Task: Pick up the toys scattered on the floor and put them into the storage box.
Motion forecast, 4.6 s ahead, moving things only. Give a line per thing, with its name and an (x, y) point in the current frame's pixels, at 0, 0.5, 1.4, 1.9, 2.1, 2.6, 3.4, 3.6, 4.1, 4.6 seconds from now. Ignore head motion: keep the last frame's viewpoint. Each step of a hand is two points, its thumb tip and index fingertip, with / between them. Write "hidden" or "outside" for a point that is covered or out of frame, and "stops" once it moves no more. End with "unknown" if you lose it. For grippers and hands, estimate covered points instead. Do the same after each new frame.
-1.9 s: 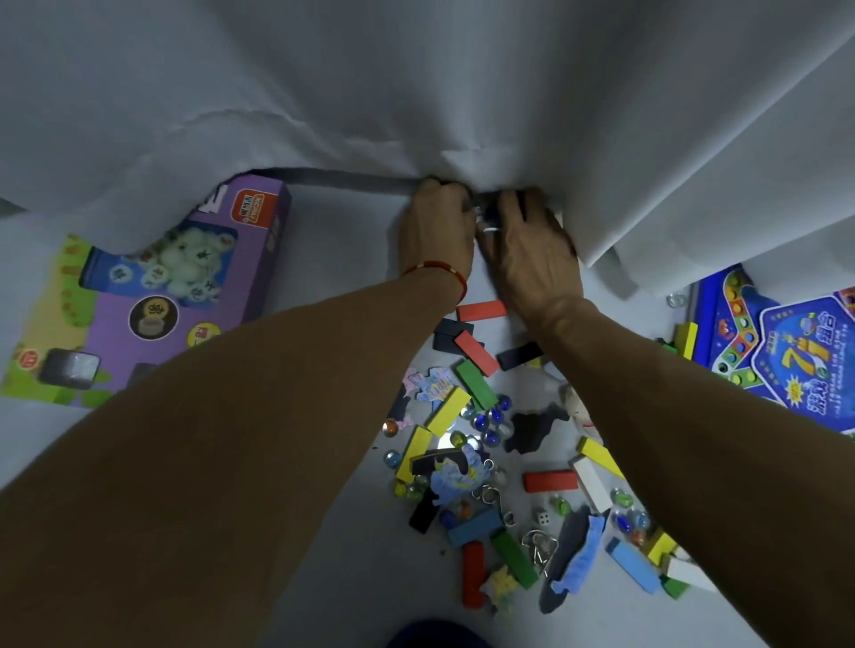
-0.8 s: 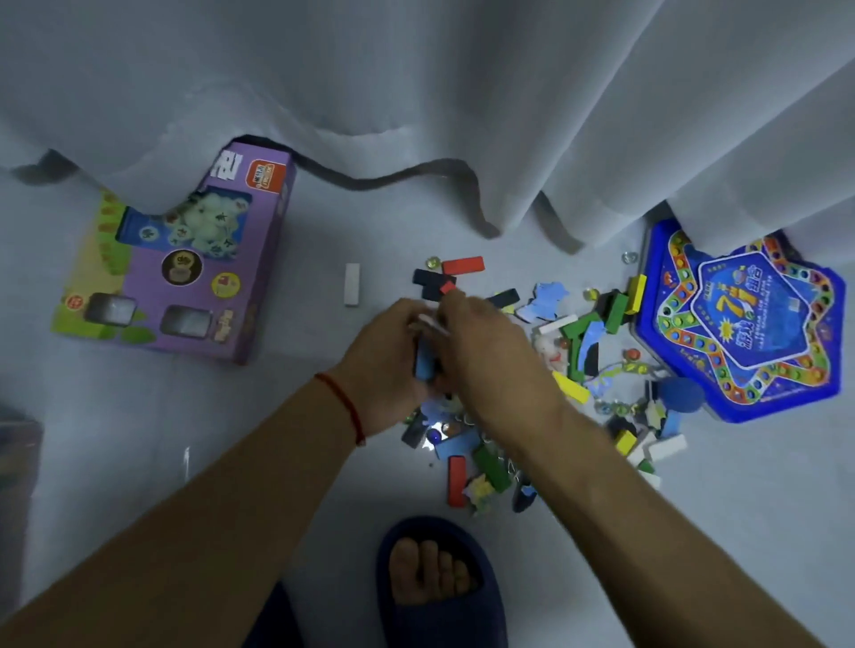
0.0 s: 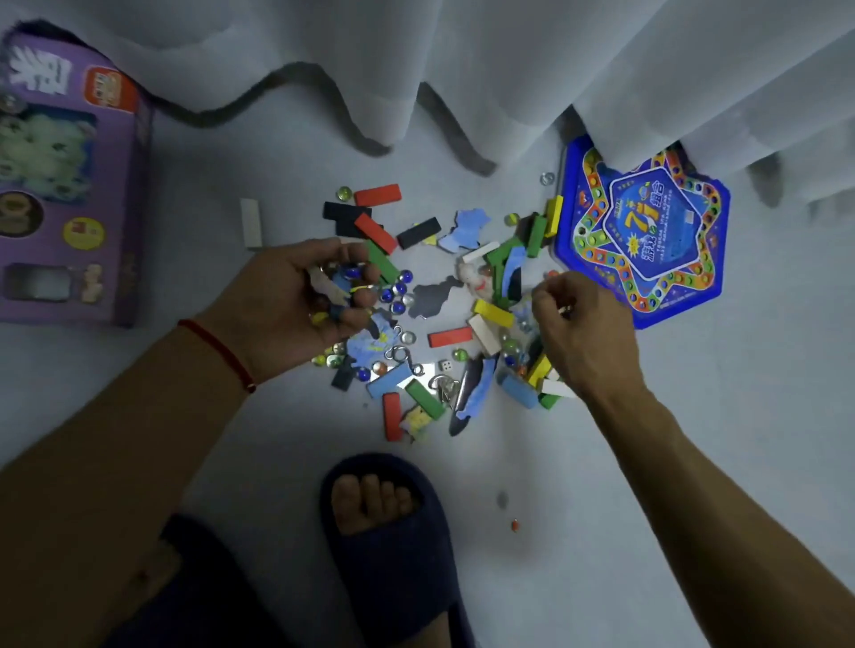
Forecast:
handful of small toy pieces: (337, 290) (481, 456) hidden hidden hidden hidden hidden hidden hidden hidden
blue round disc: (593, 307) (593, 307) (593, 307) (593, 307) (593, 307) (593, 307) (595, 306) (575, 312) (476, 372) (487, 372)
white block: hidden (585, 360) (585, 360) (585, 360) (585, 360) (585, 360) (585, 360) (582, 359) (575, 359) (568, 358)
left hand: (351, 248)/(365, 262) (510, 407)/(528, 436) unknown
right hand: (542, 290)/(539, 296) (593, 606)/(610, 607) unknown

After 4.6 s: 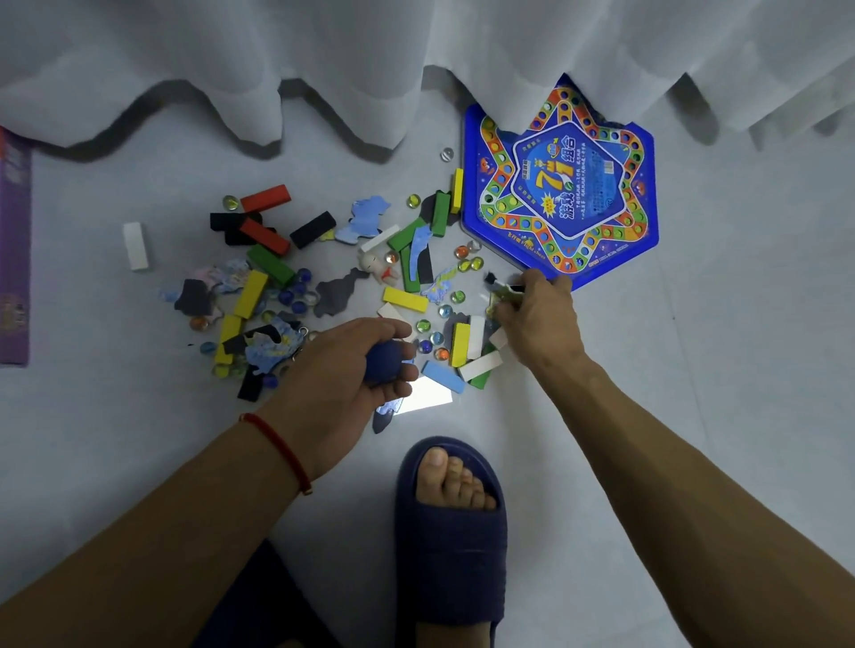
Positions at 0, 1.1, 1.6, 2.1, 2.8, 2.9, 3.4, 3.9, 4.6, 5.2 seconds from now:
blue round disc: (386, 361) (383, 386) (382, 403) hidden hidden hidden hidden hidden hidden hidden
yellow block: (460, 343) (460, 343) (460, 343) (460, 343) (460, 343) (460, 343) (460, 343) (460, 343) (457, 342) (352, 438)
white block: (476, 337) (476, 337) (476, 337) (476, 337) (476, 337) (476, 337) (476, 337) (476, 337) (472, 340) (371, 432)
white block: (500, 337) (367, 410) (365, 421) (373, 415) hidden hidden hidden hidden hidden hidden
white block: (480, 365) (480, 365) (493, 356) (350, 445) hidden hidden hidden hidden hidden hidden
left hand: (391, 327)/(408, 335) (359, 348)/(402, 350) (356, 352)/(383, 379) (359, 344)/(395, 360) unknown
right hand: (498, 300)/(516, 279) (470, 357)/(499, 317) (461, 363)/(478, 332) (480, 346)/(490, 329) unknown

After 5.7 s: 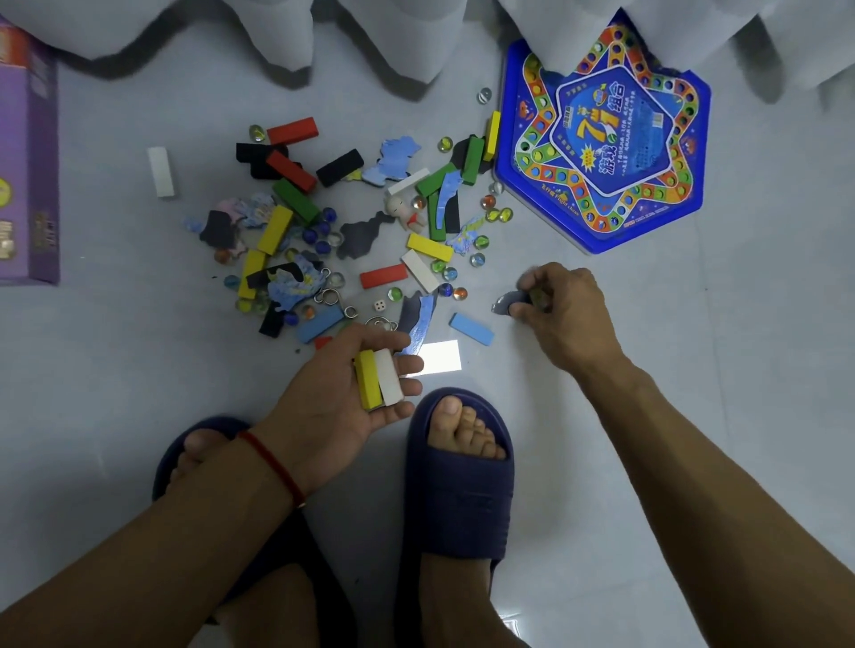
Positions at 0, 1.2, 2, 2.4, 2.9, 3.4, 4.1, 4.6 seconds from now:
light blue block: (472, 329) (326, 399) hidden hidden hidden hidden hidden hidden
red block: (290, 171) (290, 171) (290, 171) (290, 171) (290, 171) (290, 171) (254, 159) (218, 148)
yellow block: (274, 228) (274, 228) (274, 228) (274, 228) (283, 218) (242, 192) (173, 149) (233, 211)
left hand: (393, 334)/(412, 340) (344, 334)/(364, 344) unknown
right hand: (512, 303)/(522, 284) (308, 409)/(329, 395) outside/(111, 562) (350, 285)/(360, 236) (325, 175)/(279, 125) (310, 116)/(295, 105) (263, 163)/(280, 129) (187, 155)/(216, 162)

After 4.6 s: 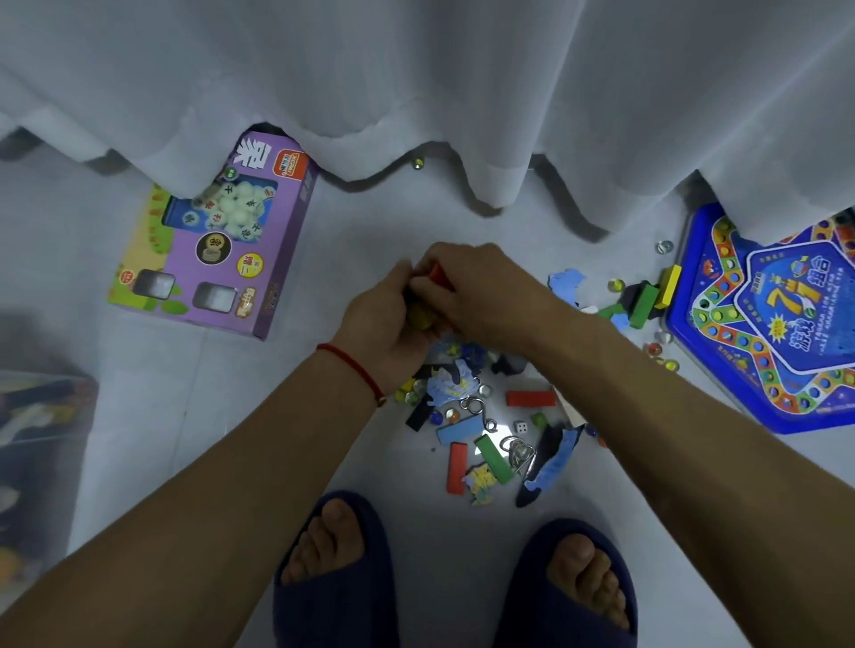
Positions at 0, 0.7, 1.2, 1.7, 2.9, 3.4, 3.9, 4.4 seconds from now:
white block: hidden (338, 286) outside hidden hidden hidden hidden hidden
red block: (438, 278) (404, 275) (355, 272) hidden hidden hidden hidden hidden
yellow block: (419, 317) (327, 295) (39, 490) hidden hidden hidden hidden hidden
left hand: (414, 265)/(444, 267) (333, 245)/(345, 257) (43, 398)/(65, 411) unknown
right hand: (411, 277)/(424, 280) (389, 171)/(387, 162) (308, 243)/(302, 264) unknown

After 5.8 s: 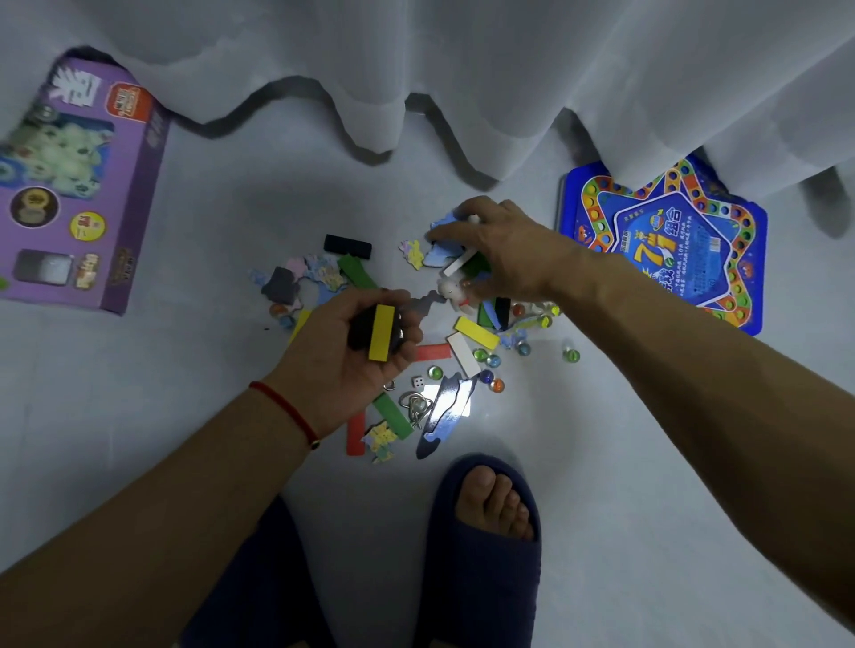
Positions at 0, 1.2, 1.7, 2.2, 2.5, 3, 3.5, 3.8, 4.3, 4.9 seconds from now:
yellow block: (382, 333) outside hidden hidden hidden hidden hidden hidden hidden hidden
handful of blocks and puzzle pieces: (458, 258) (349, 260) hidden hidden hidden hidden hidden hidden hidden hidden
handful of glass marbles: hidden hidden hidden hidden hidden hidden hidden (471, 330) (464, 378) (431, 379)
left hand: (386, 294)/(409, 305) outside unknown
right hand: (471, 289)/(434, 231) (315, 254)/(305, 281) unknown

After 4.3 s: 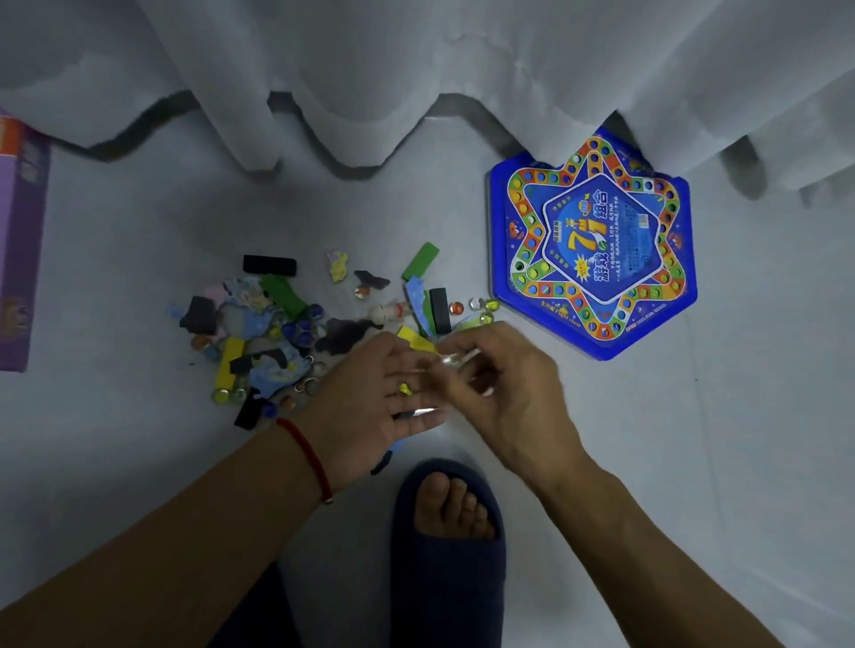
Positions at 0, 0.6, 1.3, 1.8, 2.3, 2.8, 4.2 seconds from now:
handful of glass marbles: (405, 387) (369, 394) (390, 383) (369, 403) (289, 460) hidden hidden
long blue and black puzzle piece: (393, 428) (393, 428) (393, 428) (393, 428) (393, 428) hidden (391, 457)
left hand: (412, 348)/(440, 364) (384, 359)/(409, 376) (405, 353)/(431, 357) (390, 361)/(408, 381) (306, 402)/(344, 420) unknown
right hand: (438, 364)/(441, 346) (471, 334)/(473, 309) (383, 396)/(378, 374) (471, 353)/(478, 331) (489, 378)/(499, 377) unknown

